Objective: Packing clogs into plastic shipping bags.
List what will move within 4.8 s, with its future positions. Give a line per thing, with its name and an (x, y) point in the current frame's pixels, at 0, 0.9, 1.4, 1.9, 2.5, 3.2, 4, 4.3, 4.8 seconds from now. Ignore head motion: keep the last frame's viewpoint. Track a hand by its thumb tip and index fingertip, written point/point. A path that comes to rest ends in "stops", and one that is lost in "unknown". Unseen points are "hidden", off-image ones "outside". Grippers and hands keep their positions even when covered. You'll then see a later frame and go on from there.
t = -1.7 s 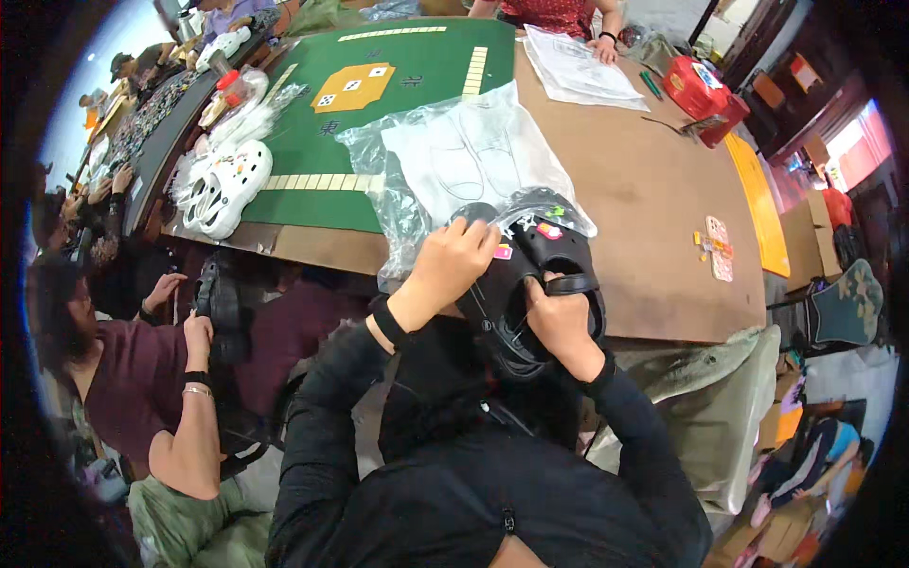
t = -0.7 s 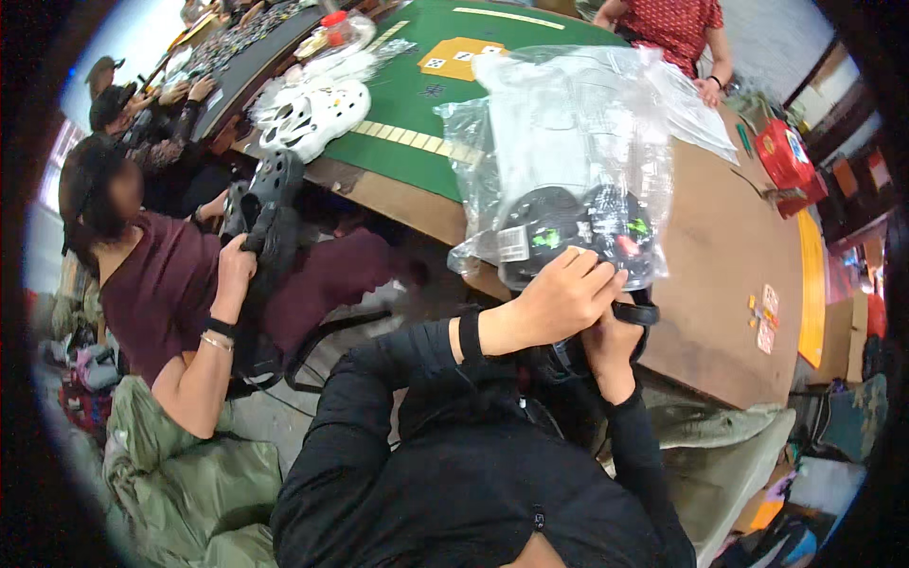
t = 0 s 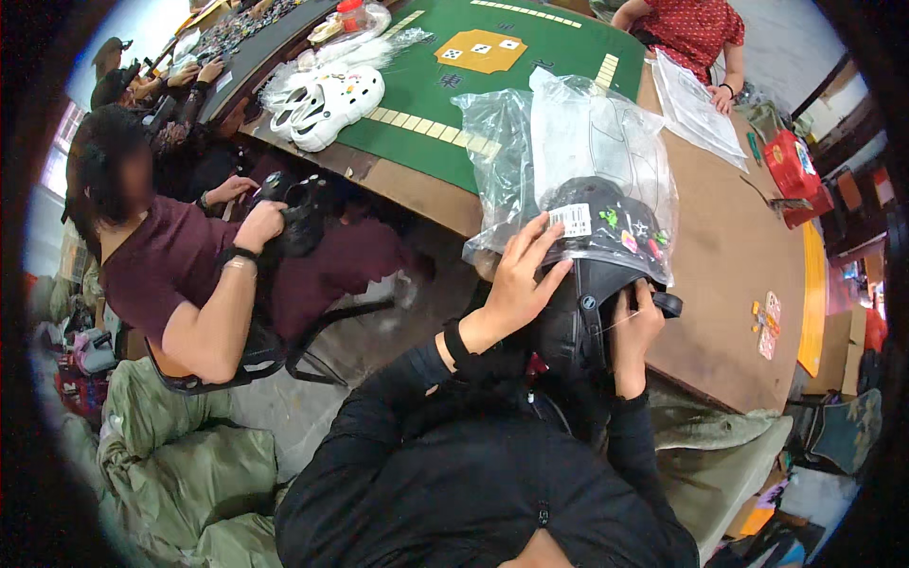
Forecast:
pair of black clogs with charms: (599, 267) (592, 253) (591, 247) (595, 248) (619, 276) (615, 247) (613, 258) (613, 255) (632, 275)
frosted zip bag with barcode label: (602, 177) (605, 182) (609, 182) (606, 182) (631, 220) (630, 202) (623, 205) (618, 199) (638, 228)
left hand: (565, 265)/(558, 226) (535, 255)/(530, 228) (516, 249)/(529, 217) (531, 248)/(538, 218) (544, 281)/(575, 254) (535, 273)/(567, 245) (529, 261)/(539, 229) (529, 256)/(539, 222) (542, 276)/(559, 251)
right hand: (621, 290)/(633, 276) (604, 269)/(609, 245) (664, 308)/(667, 292) (652, 275)/(661, 267) (657, 339)/(678, 332) (575, 330)/(601, 304) (606, 358)/(669, 288) (612, 351)/(678, 290) (640, 362)/(702, 316)

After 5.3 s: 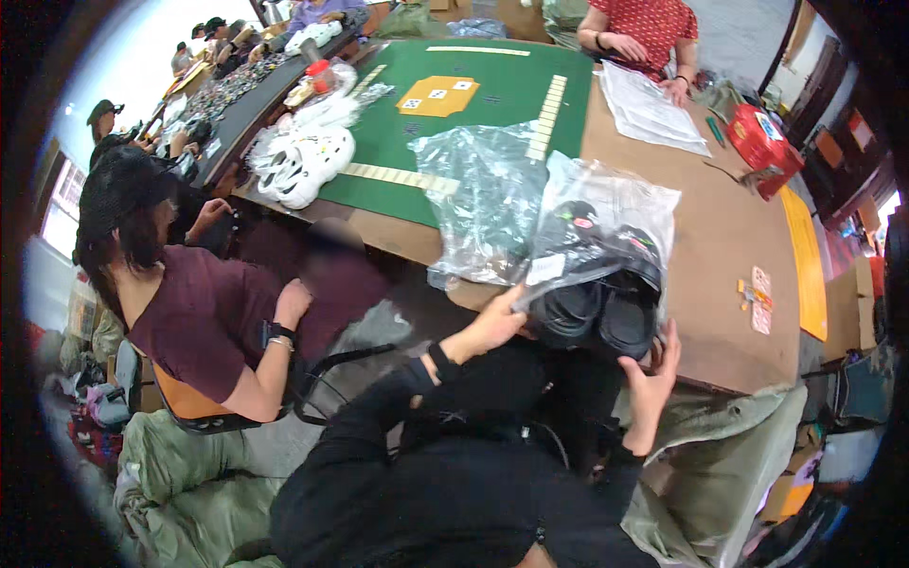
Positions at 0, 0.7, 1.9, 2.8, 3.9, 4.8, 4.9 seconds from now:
pair of black clogs with charms: (596, 278) (597, 280) (592, 277) (589, 262) (621, 291) (626, 272) (626, 272)
frosted zip bag with barcode label: (601, 237) (601, 238) (601, 231) (599, 235) (631, 270) stops
left hand: (523, 317)/(536, 279) (524, 326)/(536, 280) (520, 320)/(526, 284) (537, 319)/(532, 291) (543, 328)/(546, 313) (545, 336)/(542, 330) (550, 336)/(545, 328)
right hand: (621, 359)/(671, 322) (606, 376)/(658, 334) (654, 322)/(650, 313) (631, 329)/(646, 328) (624, 393)/(682, 371) (653, 348)/(676, 347) (642, 357)/(667, 361)

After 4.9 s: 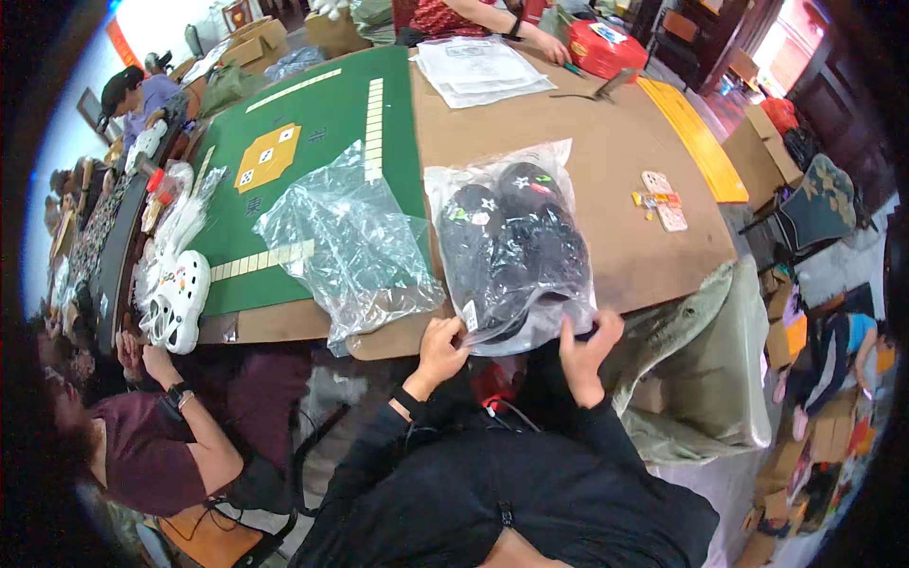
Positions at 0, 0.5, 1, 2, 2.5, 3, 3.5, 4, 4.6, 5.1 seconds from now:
pair of black clogs with charms: (514, 244) (514, 244) (511, 233) (499, 229) (497, 225) (498, 235) stops
frosted zip bag with barcode label: (510, 247) (515, 246) (514, 246) (509, 246) (508, 245) (523, 248) (512, 259) (515, 260) (512, 258) (490, 260)
left hand: (469, 340)/(459, 337) (467, 348)/(461, 343) (464, 350)/(459, 345) (487, 356)/(496, 339) (474, 345)/(477, 340) (458, 330)/(459, 327) (432, 341)/(428, 335) (430, 349)/(431, 337) (428, 347)/(422, 339) (371, 308)/(373, 301)
right hand: (566, 319)/(592, 312) (487, 341)/(494, 345) (484, 319)/(485, 311) (538, 302)/(548, 288) (520, 270)/(520, 253) (566, 275)/(604, 258) (560, 323)/(592, 294) (578, 340)/(589, 317) (633, 321)/(621, 329) (554, 351)/(552, 363)

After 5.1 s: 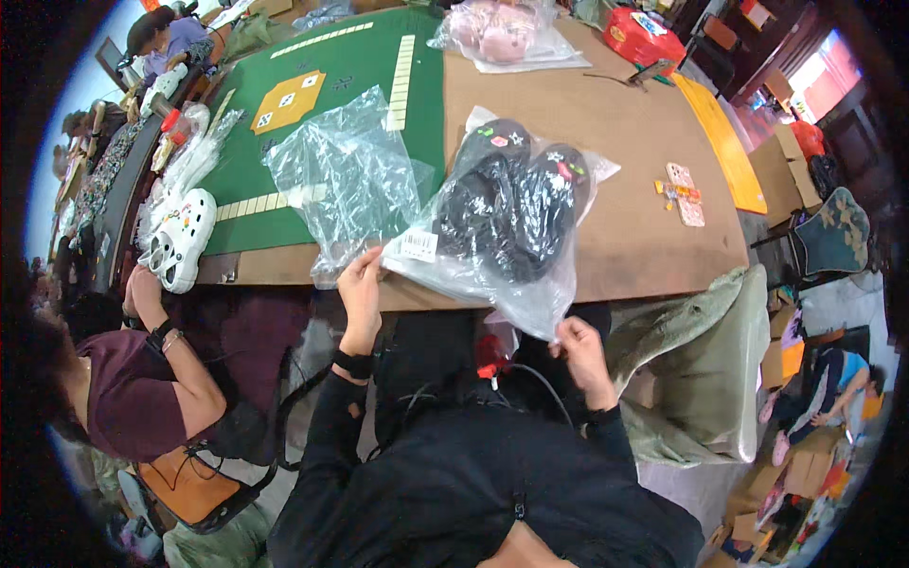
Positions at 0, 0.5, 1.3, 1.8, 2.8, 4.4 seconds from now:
left hand: (377, 258)/(380, 251) (509, 361)/(513, 364) (524, 349)/(520, 363) (516, 345)/(514, 363) (506, 349)/(512, 362) (456, 295)/(462, 307)
right hand: (558, 326)/(554, 338) (527, 346)/(520, 348) (519, 335)/(517, 338) (518, 337)/(514, 349) (512, 344)/(513, 359) (554, 342)/(556, 357)

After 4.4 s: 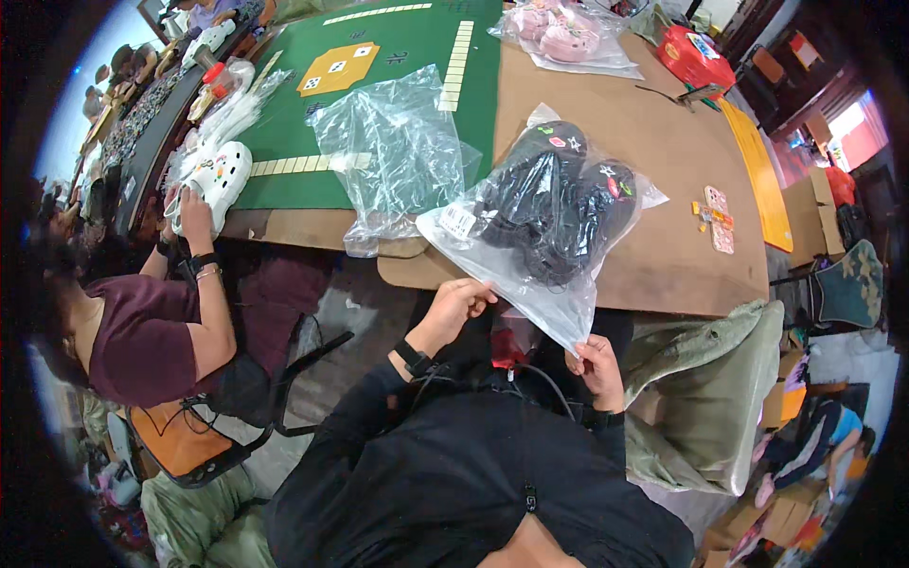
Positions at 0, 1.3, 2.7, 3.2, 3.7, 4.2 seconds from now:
frosted zip bag with barcode label: (547, 224) (548, 223) (558, 223) (569, 231) stops
left hand: (488, 283)/(492, 295) (429, 250)/(433, 258) (442, 260)/(444, 268) (485, 328)/(482, 334) (467, 317)/(468, 327) (465, 311)/(464, 326)
right hand: (578, 344)/(577, 359) (596, 344)/(595, 357) (631, 331)/(627, 341) (577, 350)/(560, 355) (468, 322)/(464, 335) (467, 317)/(465, 333)

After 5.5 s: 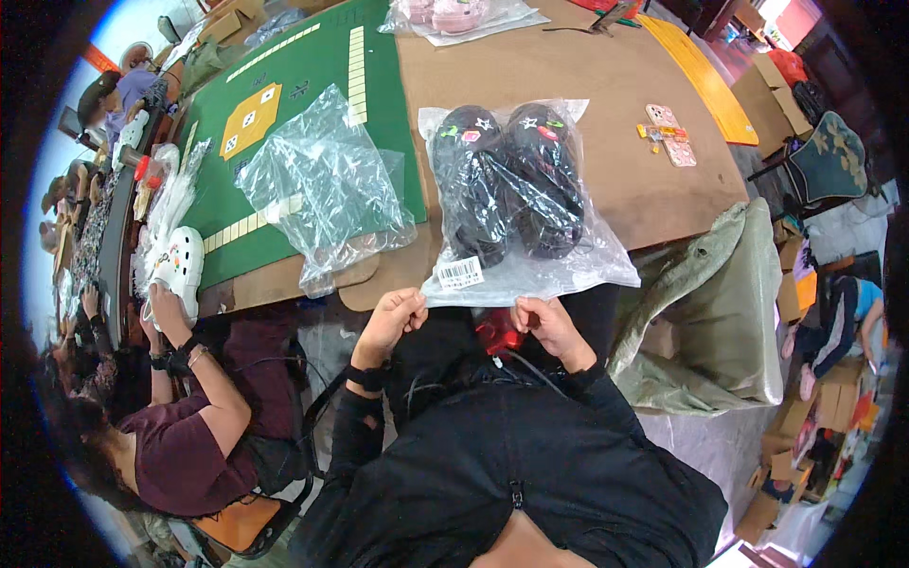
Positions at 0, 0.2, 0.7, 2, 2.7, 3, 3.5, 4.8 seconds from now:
frosted zip bag with barcode label: (516, 204) (509, 205) (506, 205) (497, 209) (506, 202) (504, 200) (516, 178) (516, 178)
left hand: (421, 294)/(417, 315) (404, 287)/(400, 308) (379, 270)/(396, 286) (517, 306)/(515, 324) (436, 287)/(428, 302) (418, 287)/(414, 306) (440, 231)/(445, 260) (308, 270)/(319, 287)
right hand: (520, 298)/(527, 321) (529, 296)/(535, 320) (530, 296)/(526, 322) (528, 297)/(522, 328) (559, 277)/(553, 309) (568, 269)/(559, 291) (573, 252)/(558, 251) (356, 347)/(323, 313)

